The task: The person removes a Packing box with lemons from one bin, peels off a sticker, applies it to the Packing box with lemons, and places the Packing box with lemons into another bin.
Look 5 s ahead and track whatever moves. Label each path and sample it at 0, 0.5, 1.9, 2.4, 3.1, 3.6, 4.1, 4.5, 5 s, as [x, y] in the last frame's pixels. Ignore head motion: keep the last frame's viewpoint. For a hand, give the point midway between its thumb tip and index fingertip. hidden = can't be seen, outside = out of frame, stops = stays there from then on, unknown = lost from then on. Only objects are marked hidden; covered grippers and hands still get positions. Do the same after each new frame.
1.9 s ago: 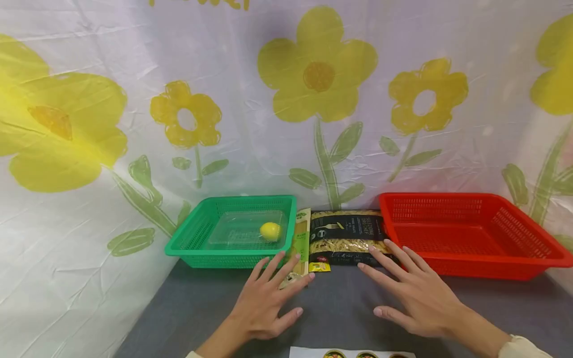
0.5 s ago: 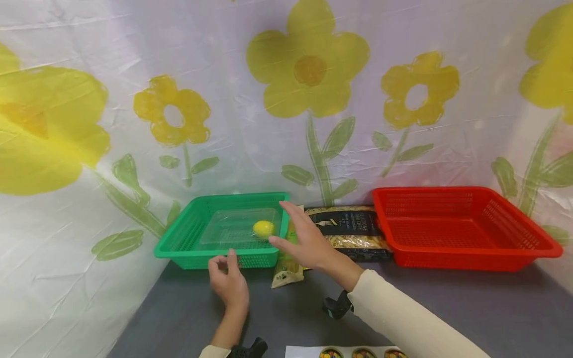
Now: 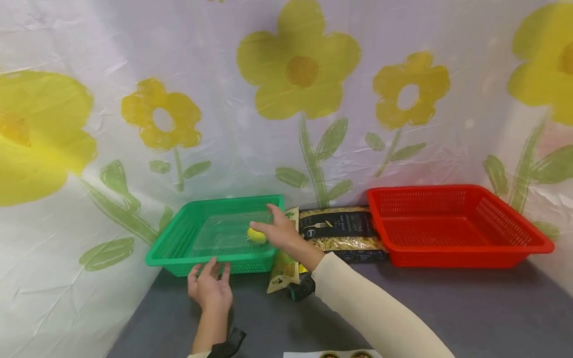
clear plastic box with lemon: [232, 233] [228, 233] [218, 221] [219, 213] [249, 207] [284, 214] [317, 236] [337, 254] [340, 268]
right hand: [254, 212] [250, 217] [250, 210] [253, 197] [287, 192] [322, 203] [352, 224] [370, 245] [375, 261]

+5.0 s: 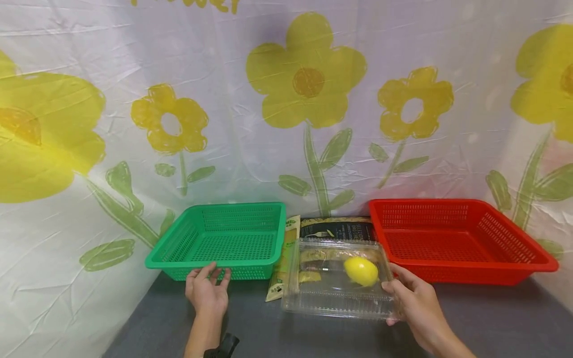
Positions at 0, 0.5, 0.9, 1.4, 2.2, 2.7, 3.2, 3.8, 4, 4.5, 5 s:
clear plastic box with lemon: [340, 277] [343, 290] stops
left hand: [203, 263] [204, 263] [204, 263] [207, 261] [219, 264] [247, 279] [283, 318] outside outside stops
right hand: [375, 271] [379, 283] [376, 285] [378, 283] [385, 276] [372, 285] [354, 297] [341, 305] [330, 321] outside outside

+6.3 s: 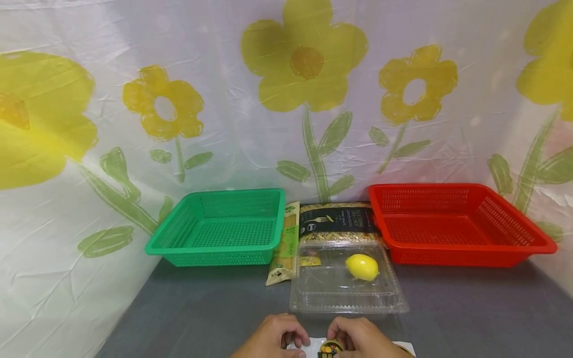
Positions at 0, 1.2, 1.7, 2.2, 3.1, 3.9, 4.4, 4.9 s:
round black and gold sticker: [330, 350] [331, 355] [331, 355] [332, 351] [332, 322] [343, 258] stops
right hand: [323, 344] [326, 348] [326, 349] [326, 344] [325, 314] [338, 247] stops

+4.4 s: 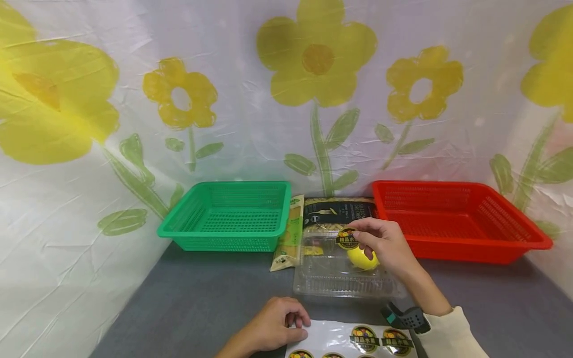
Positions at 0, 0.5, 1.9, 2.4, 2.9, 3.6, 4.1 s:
round black and gold sticker: [347, 239] [347, 243] [345, 245] [343, 249] stops
left hand: [300, 327] [298, 316] [328, 246] [326, 248] [325, 251] [325, 248] [313, 233]
right hand: [343, 230] [342, 234] [339, 241] [337, 244] [338, 245] [337, 244] [358, 220]

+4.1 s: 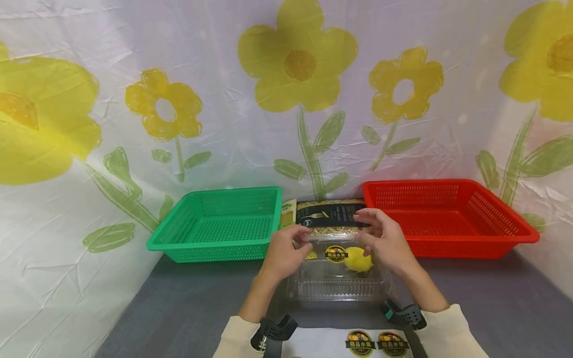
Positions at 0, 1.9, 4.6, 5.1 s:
clear plastic box with lemon: [338, 266] [341, 269] [425, 209] [424, 210]
round black and gold sticker: [336, 254] [336, 257] [426, 205] [424, 205]
left hand: [305, 238] [288, 252] [385, 205] [384, 208]

